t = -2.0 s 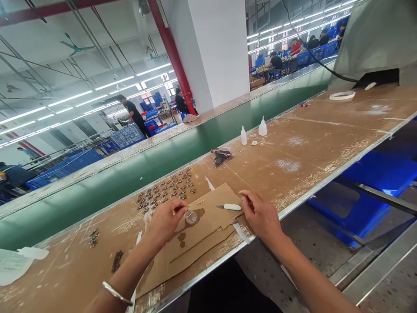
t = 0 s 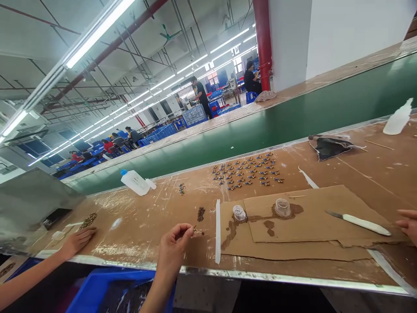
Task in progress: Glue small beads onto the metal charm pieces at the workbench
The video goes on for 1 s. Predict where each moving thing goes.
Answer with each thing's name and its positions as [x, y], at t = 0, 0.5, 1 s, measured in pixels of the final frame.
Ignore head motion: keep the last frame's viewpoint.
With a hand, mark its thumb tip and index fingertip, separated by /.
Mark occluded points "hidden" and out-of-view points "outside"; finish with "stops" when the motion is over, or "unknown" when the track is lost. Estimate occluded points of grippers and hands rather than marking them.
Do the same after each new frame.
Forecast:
small metal charm piece: [198, 231] [231, 202] [231, 203]
left hand: [195, 229]/[193, 232] [233, 204]/[231, 206] [232, 204]/[230, 206]

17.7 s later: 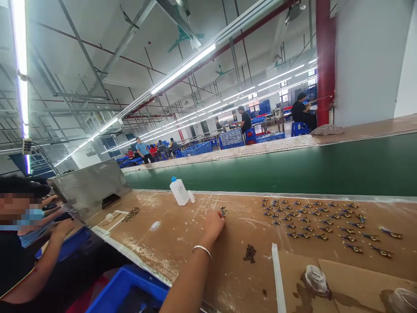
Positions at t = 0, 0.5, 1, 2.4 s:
small metal charm piece: hidden [218, 217] [273, 233] [416, 274]
left hand: [226, 216]/[222, 217] [226, 220]/[222, 219] [275, 237]/[264, 230] outside/[391, 263]

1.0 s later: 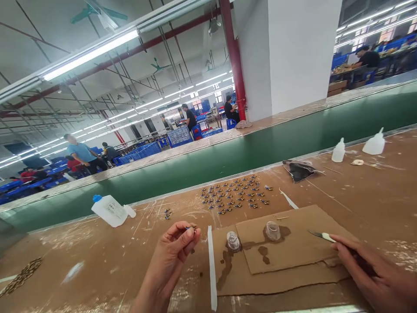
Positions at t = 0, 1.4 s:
small metal charm piece: [194, 228] [267, 218]
left hand: [193, 231]/[188, 228] [272, 218]/[259, 216]
right hand: [338, 251]/[331, 238] [359, 243]/[342, 231]

